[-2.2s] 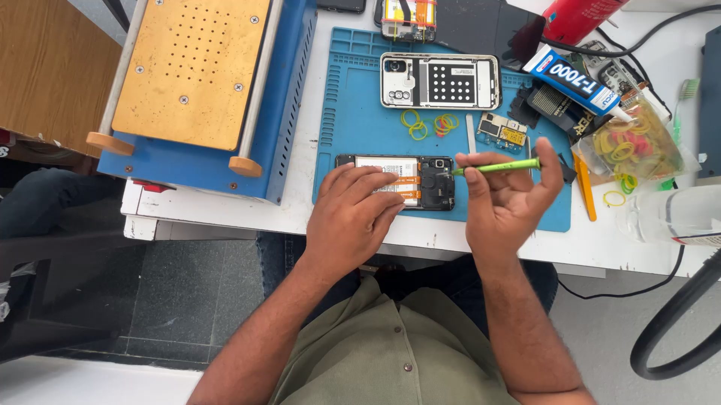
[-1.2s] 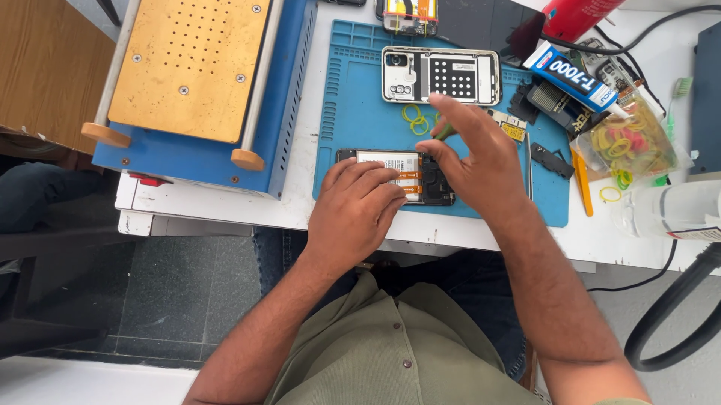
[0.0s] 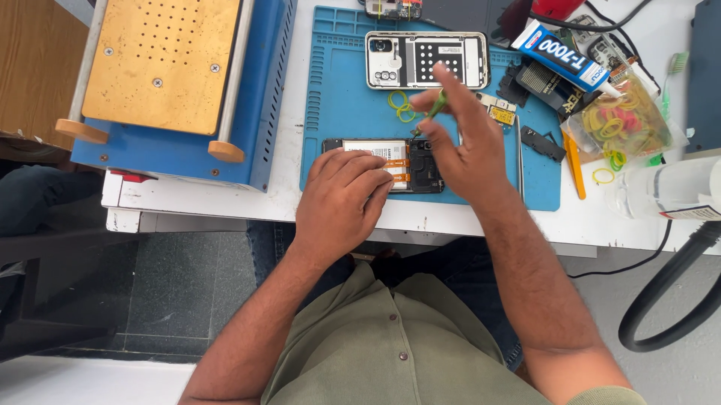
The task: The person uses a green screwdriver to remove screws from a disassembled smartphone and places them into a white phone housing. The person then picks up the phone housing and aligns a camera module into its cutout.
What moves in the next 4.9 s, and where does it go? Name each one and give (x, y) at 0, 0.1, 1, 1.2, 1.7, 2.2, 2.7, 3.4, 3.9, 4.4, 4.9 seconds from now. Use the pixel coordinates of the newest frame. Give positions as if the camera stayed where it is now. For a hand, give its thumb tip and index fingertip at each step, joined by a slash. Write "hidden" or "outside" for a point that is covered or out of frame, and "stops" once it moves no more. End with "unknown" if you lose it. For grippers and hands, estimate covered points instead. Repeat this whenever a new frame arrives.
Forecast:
green screwdriver: (433, 111) (435, 115) (436, 110) (436, 112) (437, 112) (437, 106) (464, 94) (479, 93) (481, 118) (491, 117) (484, 125)
left hand: (387, 187)/(385, 178) (388, 186)/(386, 179) (389, 186)/(385, 179) (387, 186)/(385, 179) (377, 147)/(378, 141) (401, 119)/(397, 116) (403, 124)/(403, 119) (401, 121)/(398, 119) (365, 87)/(361, 84) (411, 56)/(405, 52) (434, 130)/(433, 125)
right hand: (420, 123)/(441, 75) (420, 122)/(434, 75) (428, 122)/(448, 69) (419, 121)/(440, 69) (416, 125)/(438, 75) (413, 129)/(455, 61) (447, 102)/(509, 52) (458, 104)/(519, 57) (467, 121)/(518, 84) (472, 123)/(529, 84) (471, 128)/(521, 93)

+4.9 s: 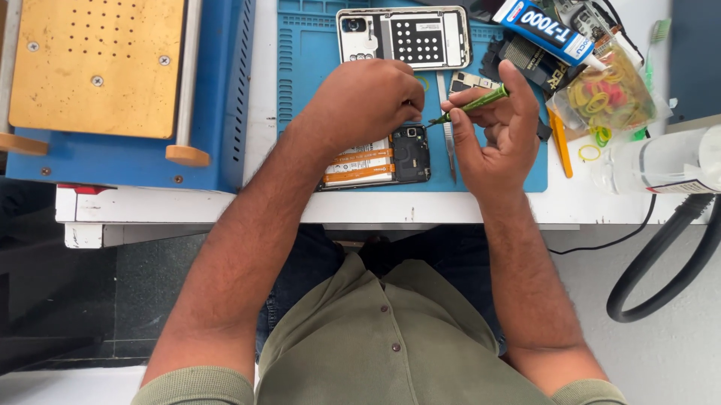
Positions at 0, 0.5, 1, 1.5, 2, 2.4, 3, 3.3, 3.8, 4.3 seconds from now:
green screwdriver: (469, 107) (461, 109) (459, 108) (452, 102) (457, 107) (457, 104) (457, 101) (465, 105) stops
left hand: (416, 115)/(414, 110) (409, 108)/(409, 109) (417, 118)/(406, 110) (416, 118)/(408, 114) (418, 116)/(418, 116) (421, 117)/(426, 119) (418, 116)/(423, 120) (421, 68)/(422, 67) (419, 91)/(418, 94) (413, 113)/(421, 120)
right hand: (455, 111)/(506, 72) (448, 112)/(489, 71) (444, 106)/(486, 72) (447, 108)/(476, 68) (450, 108)/(484, 75) (461, 109)/(486, 66) (452, 109)/(488, 60) (457, 105)/(494, 64) (458, 103)/(500, 55) (455, 104)/(508, 55)

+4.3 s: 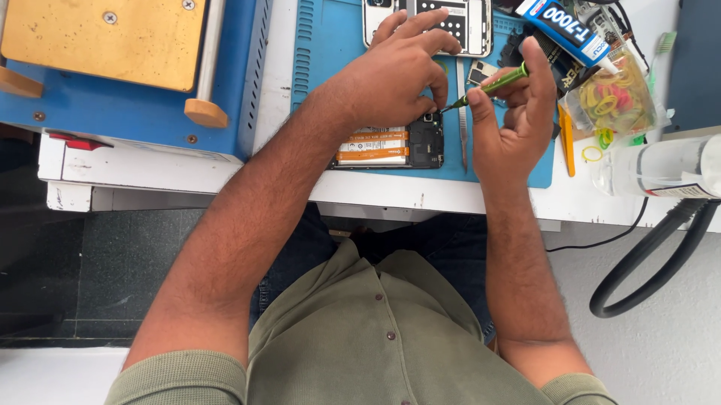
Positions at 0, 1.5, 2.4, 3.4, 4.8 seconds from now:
green screwdriver: (486, 89) (483, 113) stops
left hand: (426, 99)/(434, 107) (437, 36)/(425, 37) (438, 42)/(427, 36) (436, 45)/(424, 40) (435, 48)/(420, 41)
right hand: (473, 92)/(536, 45) (474, 114)/(518, 76) (470, 117)/(513, 81) (466, 111)/(509, 84) (476, 113)/(513, 79)

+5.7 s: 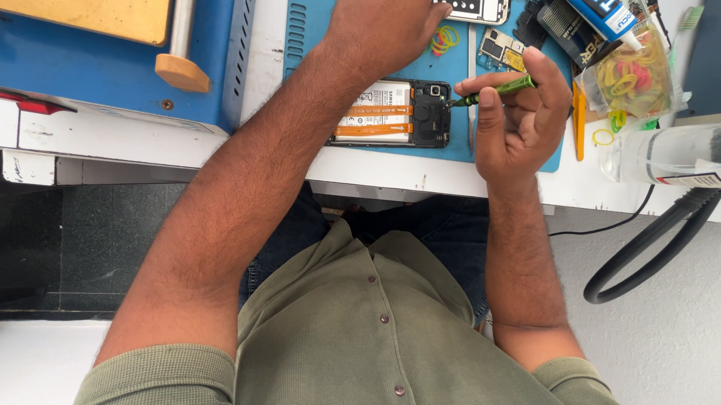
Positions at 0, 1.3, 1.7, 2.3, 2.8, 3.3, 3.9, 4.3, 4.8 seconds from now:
green screwdriver: (492, 93) (489, 85) (492, 78) (494, 85) (496, 85) (493, 84) (497, 85) (497, 74) (561, 61)
left hand: (444, 10)/(426, 6) (443, 12)/(432, 2) (443, 12)/(430, 2) (446, 46)/(431, 30) (442, 40)/(436, 36) outside outside (459, 15)/(454, 6) (464, 94)/(463, 78)
right hand: (486, 94)/(527, 56) (481, 85)/(522, 42) (486, 87)/(536, 33) (492, 89)/(535, 42) (485, 84)/(540, 36) (481, 89)/(537, 40) (495, 92)/(547, 38) (471, 84)/(564, 35) (539, 63)/(653, 39)

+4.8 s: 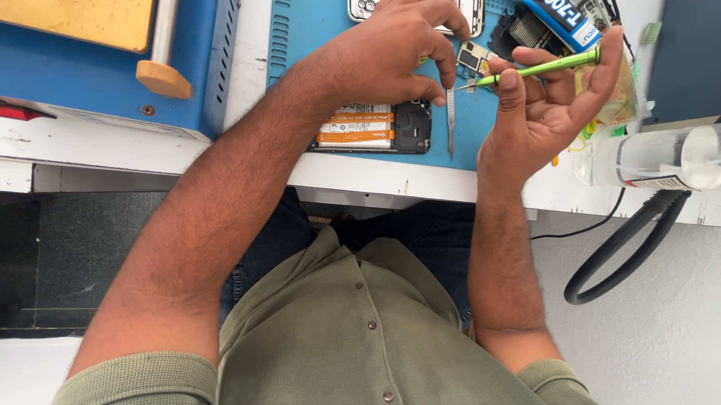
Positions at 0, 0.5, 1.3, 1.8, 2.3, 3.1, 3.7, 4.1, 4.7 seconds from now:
green screwdriver: (532, 71) (536, 70) (452, 77) (471, 82) (513, 95) (558, 38) (547, 54) (541, 52) (534, 48)
black plastic motherboard cover: (412, 126) (412, 126) (412, 126) (429, 117) (456, 106) stops
left hand: (443, 102)/(442, 87) (421, 21)/(417, 17) (406, 10)/(402, 3) outside (383, 10)/(388, 6) (465, 6)/(450, 33) (467, 20)/(446, 60) (466, 24)/(445, 59) (460, 17)/(448, 55)
right hand: (512, 73)/(614, 51) (518, 71)/(625, 61) (415, 180)/(430, 78) (426, 162)/(444, 79) (457, 145)/(496, 58) (545, 45)/(670, 24) (530, 55)/(628, 36) (524, 52)/(626, 27) (519, 49)/(621, 22)

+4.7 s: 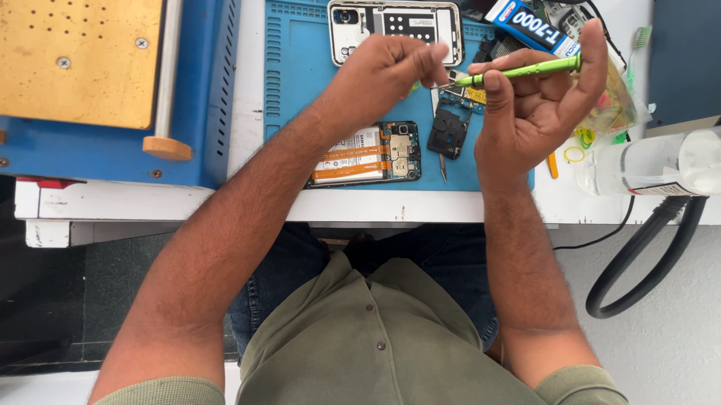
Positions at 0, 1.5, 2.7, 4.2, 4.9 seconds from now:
green screwdriver: (511, 73) (434, 158) (427, 153) (426, 152) (499, 130)
left hand: (437, 52)/(434, 85) (424, 13)/(415, 21) (427, 10)/(414, 24) (418, 15)/(407, 26) outside/(403, 5)
right hand: (497, 75)/(591, 42) (428, 161)/(453, 130) (413, 154)/(435, 110) (415, 159)/(447, 114) (498, 118)/(501, 86)

